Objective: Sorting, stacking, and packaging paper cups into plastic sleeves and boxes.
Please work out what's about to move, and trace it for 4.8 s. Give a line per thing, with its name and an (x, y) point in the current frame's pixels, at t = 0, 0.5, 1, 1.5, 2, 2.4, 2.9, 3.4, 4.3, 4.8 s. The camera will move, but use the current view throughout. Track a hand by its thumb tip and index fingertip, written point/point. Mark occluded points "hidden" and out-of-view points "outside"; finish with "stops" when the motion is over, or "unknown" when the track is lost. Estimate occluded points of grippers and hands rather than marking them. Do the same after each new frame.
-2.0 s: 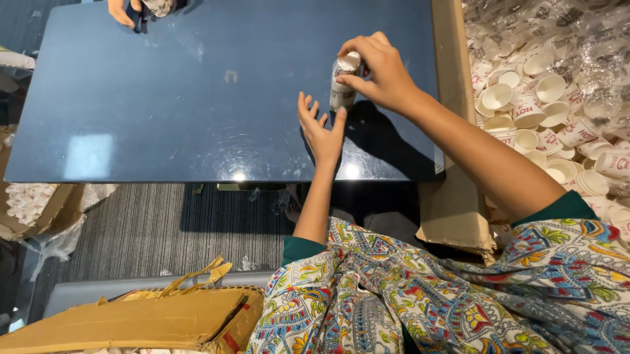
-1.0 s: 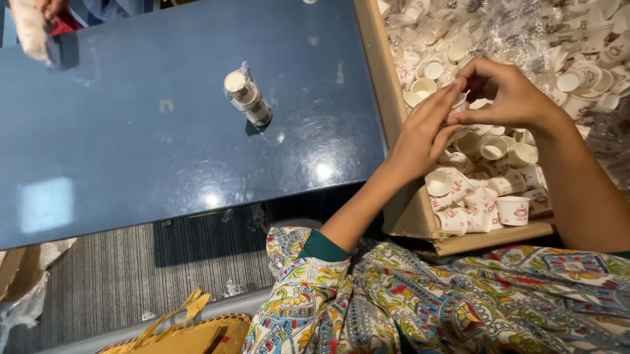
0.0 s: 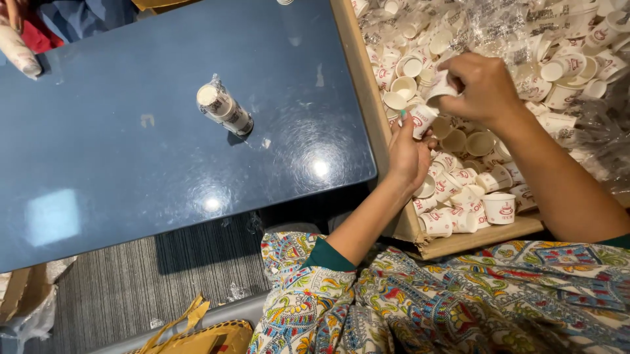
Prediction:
stack of white paper cups: (420, 121) (425, 125) (436, 121) (424, 126) (424, 122) (431, 122) (434, 119) (438, 121) (260, 122) (261, 118)
white printed paper cup: (443, 87) (433, 109) hidden hidden hidden hidden hidden hidden hidden hidden
white printed paper cup: hidden hidden hidden hidden hidden (464, 96) (449, 81) (445, 102) hidden hidden
white printed paper cup: hidden hidden hidden hidden hidden hidden hidden hidden (446, 70) (261, 97)
left hand: (406, 115)/(413, 112) (390, 117)/(416, 106) (417, 115)/(418, 112) (407, 119)/(415, 114) (403, 118)/(416, 112) (411, 112)/(425, 106) (420, 112)/(426, 107) (434, 118)/(437, 111) (272, 127)/(249, 122) (272, 128)/(248, 125)
right hand: (441, 92)/(451, 81) (450, 117)/(459, 106) (444, 78)/(453, 55) (452, 86)/(465, 55) (445, 115)/(421, 91) (457, 91)/(436, 64) (454, 85)/(468, 80) (457, 101)/(448, 79) (440, 84)/(450, 65) (262, 106)/(261, 87)

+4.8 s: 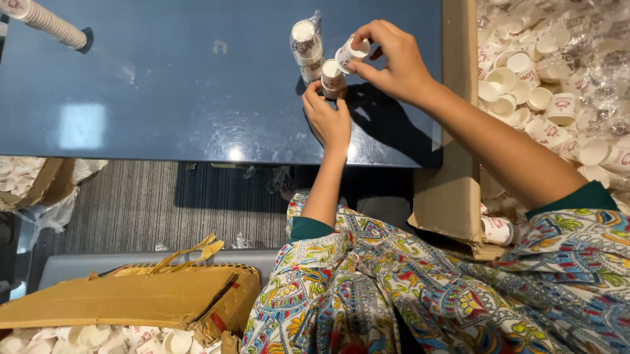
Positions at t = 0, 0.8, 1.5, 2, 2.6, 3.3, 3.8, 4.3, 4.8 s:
stack of white paper cups: (333, 79) (336, 80) (341, 80) (344, 82) (346, 84) (349, 78) (346, 79) (341, 77) (344, 72)
white printed paper cup: hidden hidden (447, 51) (345, 72) (347, 71) hidden hidden hidden hidden
white printed paper cup: hidden hidden hidden hidden hidden hidden (448, 31) (359, 36) hidden
left hand: (341, 92)/(318, 83) (349, 91)/(322, 85) (356, 89)/(324, 77) (353, 89)/(330, 75) (356, 90)/(332, 78) (360, 91)/(334, 77) (359, 92)/(334, 79) (350, 91)/(327, 77) (354, 88)/(328, 78)
right hand: (349, 64)/(355, 43) (444, 50)/(443, 37) (446, 77)/(449, 59) (355, 66)/(346, 61) (335, 86)/(341, 59) (503, 51)/(502, 35) (443, 20)/(441, 7) (350, 50)/(350, 1) (415, 8)/outside

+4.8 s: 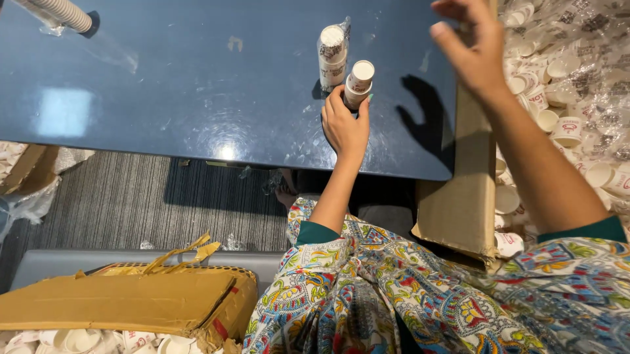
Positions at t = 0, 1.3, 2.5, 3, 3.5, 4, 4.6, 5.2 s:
stack of white paper cups: (358, 85) (349, 84) (347, 82) (350, 79) (354, 77) (348, 73) (351, 78) (342, 84)
white printed paper cup: hidden hidden hidden hidden hidden hidden (386, 48) (338, 64)
left hand: (367, 101)/(343, 89) (357, 102)/(334, 88) (358, 99)/(332, 87) (360, 97)/(336, 85) (361, 97)/(336, 84) (359, 95)/(333, 82) (359, 98)/(334, 85) (357, 98)/(329, 84)
right hand: (436, 30)/(441, 0) (365, 58)/(381, 44) (487, 92)/(493, 66) (401, 35)/(406, 19) (445, 32)/(455, 14) (488, 116)/(495, 98) (382, 58)/(394, 25) (336, 80)/(348, 49)

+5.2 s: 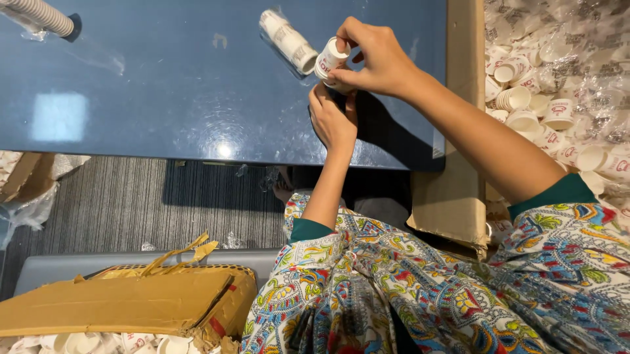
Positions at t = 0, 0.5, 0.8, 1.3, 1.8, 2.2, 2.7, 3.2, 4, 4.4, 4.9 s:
plastic-wrapped stack of paper cups: (288, 42) (288, 42) (288, 42) (297, 36) (323, 64) (327, 67) (330, 65) (327, 60) stops
stack of white paper cups: (336, 77) (347, 70) (352, 75) (352, 81) (353, 77) stops
white printed paper cup: (332, 58) (345, 59) hidden hidden hidden hidden hidden hidden hidden hidden hidden
white printed paper cup: hidden hidden hidden hidden hidden hidden hidden hidden (441, 12) (363, 52) hidden
left hand: (352, 93)/(323, 79) (364, 87)/(334, 65) (327, 90)/(315, 70) (312, 37)/(290, 42) (333, 88)/(313, 55) (343, 94)/(319, 58) (321, 90)/(322, 57) (297, 77)/(276, 55) (355, 113)/(335, 95) (358, 113)/(341, 95) (360, 115)/(341, 92)
right hand: (330, 75)/(341, 42) (345, 77)/(343, 43) (355, 78)/(357, 43) (358, 87)/(357, 55) (357, 83)/(358, 49) (360, 80)/(362, 49) (362, 81)/(363, 50) (489, 21)/outside (436, 28)/(454, 3) (355, 69)/(355, 33) (455, 9)/(464, 1)

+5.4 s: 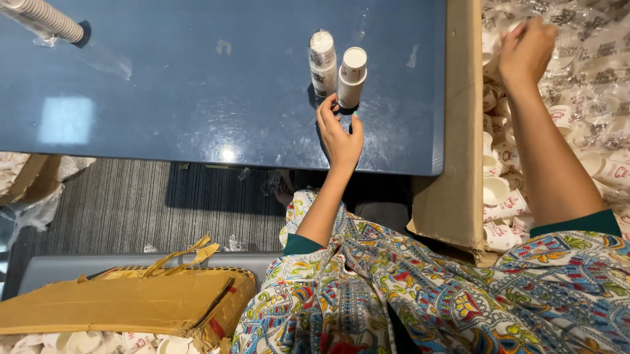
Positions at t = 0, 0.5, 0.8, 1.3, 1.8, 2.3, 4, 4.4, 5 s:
clear printed plastic sleeve: hidden hidden hidden hidden hidden hidden hidden outside (562, 183)
white printed paper cup: hidden (360, 50) (355, 63) hidden hidden hidden hidden hidden hidden
white printed paper cup: hidden hidden hidden hidden (398, 35) (357, 66) hidden hidden hidden
left hand: (353, 117)/(334, 95) (356, 118)/(335, 97) (356, 117)/(336, 97) (354, 116)/(336, 95) (354, 118)/(336, 97) (356, 117)/(339, 97) (387, 128)/(360, 105) (589, 151)/outside (546, 101)/(560, 93)
right hand: (521, 32)/(521, 32) (359, 57)/(372, 41) (355, 74)/(361, 50) (486, 55)/(501, 51) (392, 50)/(401, 16) (349, 83)/(344, 45) unknown

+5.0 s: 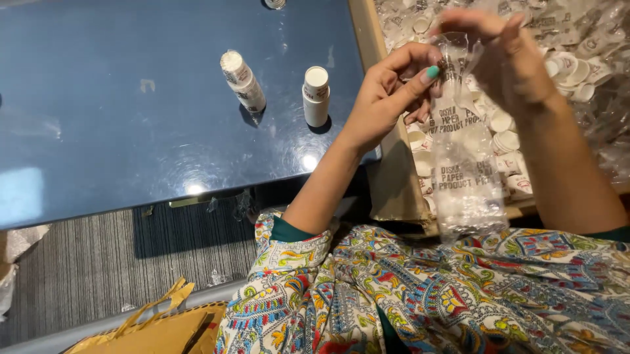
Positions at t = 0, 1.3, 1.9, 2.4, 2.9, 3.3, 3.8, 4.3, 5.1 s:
stack of white paper cups: (316, 96) (316, 96) (316, 96) (291, 107) (292, 149) (325, 181) (319, 129) (328, 137) (329, 138)
clear printed plastic sleeve: (463, 143) (292, 84) (302, 74) (288, 101) (295, 151) (327, 177) (325, 122) (334, 127) (333, 138)
left hand: (429, 74)/(440, 65) (305, 87)/(296, 77) (282, 98)/(282, 104) (288, 116)/(281, 116) (288, 102)/(286, 103) (289, 108)/(305, 100) (349, 146)/(308, 99) (345, 152)/(325, 128) (338, 152)/(328, 131)
right hand: (511, 32)/(448, 26) (307, 49)/(313, 55) (301, 91)/(302, 90) (301, 99)/(309, 99) (292, 83)/(291, 97) (306, 146)/(310, 140) (348, 123)/(354, 109) (351, 143)/(342, 136) (354, 145)/(338, 129)

